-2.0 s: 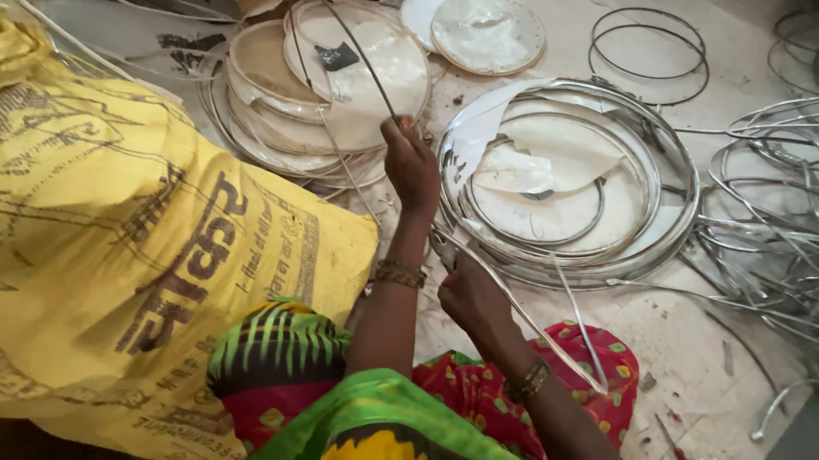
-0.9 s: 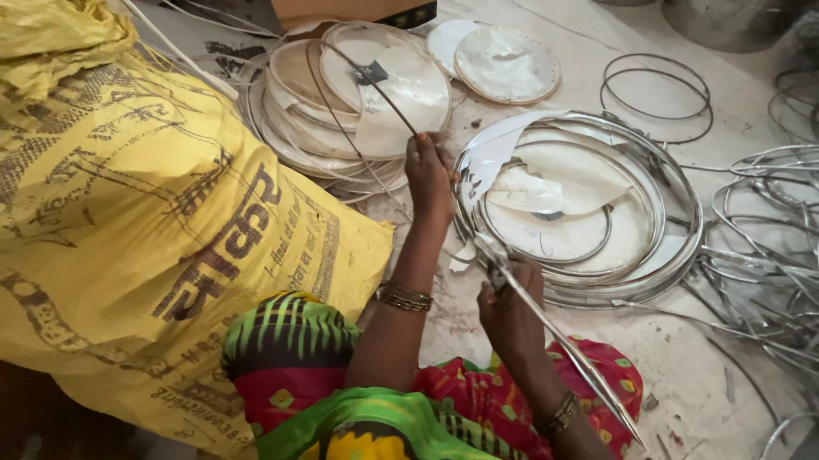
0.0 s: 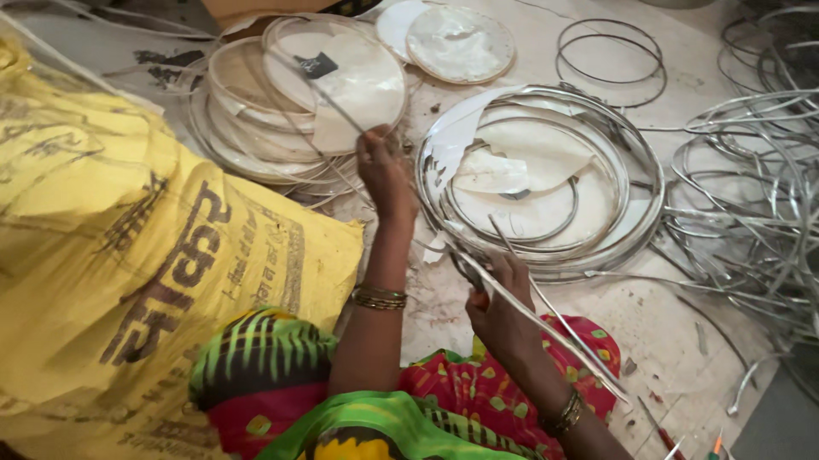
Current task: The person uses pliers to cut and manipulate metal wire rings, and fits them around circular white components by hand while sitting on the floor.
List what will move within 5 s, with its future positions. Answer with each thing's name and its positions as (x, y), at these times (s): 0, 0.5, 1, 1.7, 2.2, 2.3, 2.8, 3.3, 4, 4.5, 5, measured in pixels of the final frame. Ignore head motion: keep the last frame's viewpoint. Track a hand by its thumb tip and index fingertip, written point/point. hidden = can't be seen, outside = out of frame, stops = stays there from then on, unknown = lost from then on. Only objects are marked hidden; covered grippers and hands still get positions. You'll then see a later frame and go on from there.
red-handled pliers: (470, 272) (461, 282) (474, 288) (459, 318) (425, 313) (420, 306) (425, 296) (422, 303) (452, 268) (447, 233) (465, 257)
bent wire ring with silver rim strip: (435, 230) (431, 224) (440, 228) (420, 236) (399, 248) (400, 251) (407, 239) (407, 247) (449, 212) (432, 173) (445, 201)
left hand: (371, 133)/(390, 131) (358, 139)/(376, 137) (363, 143)/(382, 140) (340, 139)/(359, 135) (312, 158)/(334, 152) (314, 160)/(336, 153) (333, 152)/(355, 146) (337, 153)/(359, 146) (453, 97)/(459, 87) (416, 81)/(408, 73) (342, 46)/(337, 51)
right hand: (475, 293)/(491, 257) (465, 298)/(460, 285) (481, 315)/(486, 271) (476, 353)/(443, 331) (447, 343)/(423, 339) (435, 335)/(416, 331) (431, 316)/(409, 300) (430, 328)/(408, 308) (449, 260)/(429, 251) (437, 222)/(428, 228) (474, 273)/(458, 276)

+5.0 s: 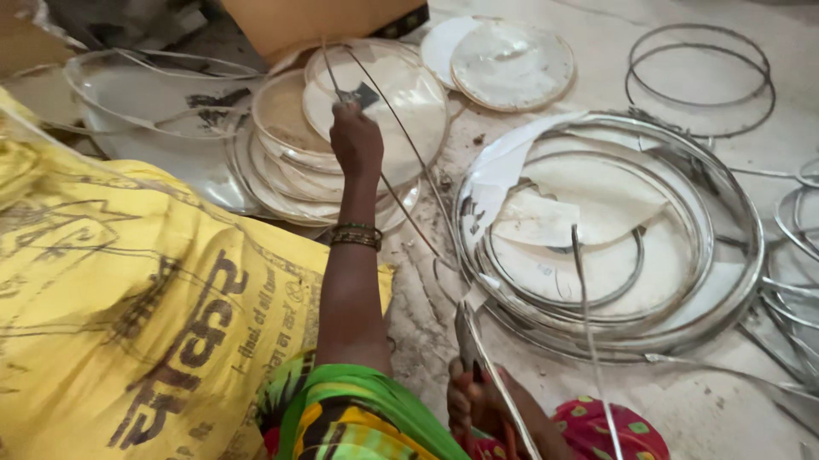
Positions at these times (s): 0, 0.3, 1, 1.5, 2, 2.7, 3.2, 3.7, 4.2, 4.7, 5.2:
red-handled pliers: (468, 354) (442, 370) (428, 337) (419, 315) (458, 314) (453, 355) (457, 380) (450, 380) (457, 403) (462, 430) (451, 368)
bent wire ring with silver rim strip: (454, 279) (429, 272) (431, 275) (418, 254) (446, 243) (452, 257) (446, 279) (450, 293) (448, 297) (481, 324) (457, 314)
left hand: (359, 105)/(356, 108) (383, 164)/(398, 163) (368, 192)/(394, 184) (367, 163)/(373, 162) (375, 103)/(375, 114) (395, 124)/(392, 123) (453, 337)/(456, 318) (442, 330)/(436, 332) (465, 354)/(468, 345) (516, 342)/(527, 327) (389, 182)/(367, 180)
right hand: (474, 378)/(459, 374) (437, 408)/(426, 382) (422, 364)/(407, 313) (407, 318)/(406, 322) (460, 328)/(446, 321) (451, 380)/(423, 355) (449, 382)/(430, 368) (444, 376)/(435, 367) (444, 380)/(431, 369) (454, 368)/(444, 345) (445, 381)/(427, 363)

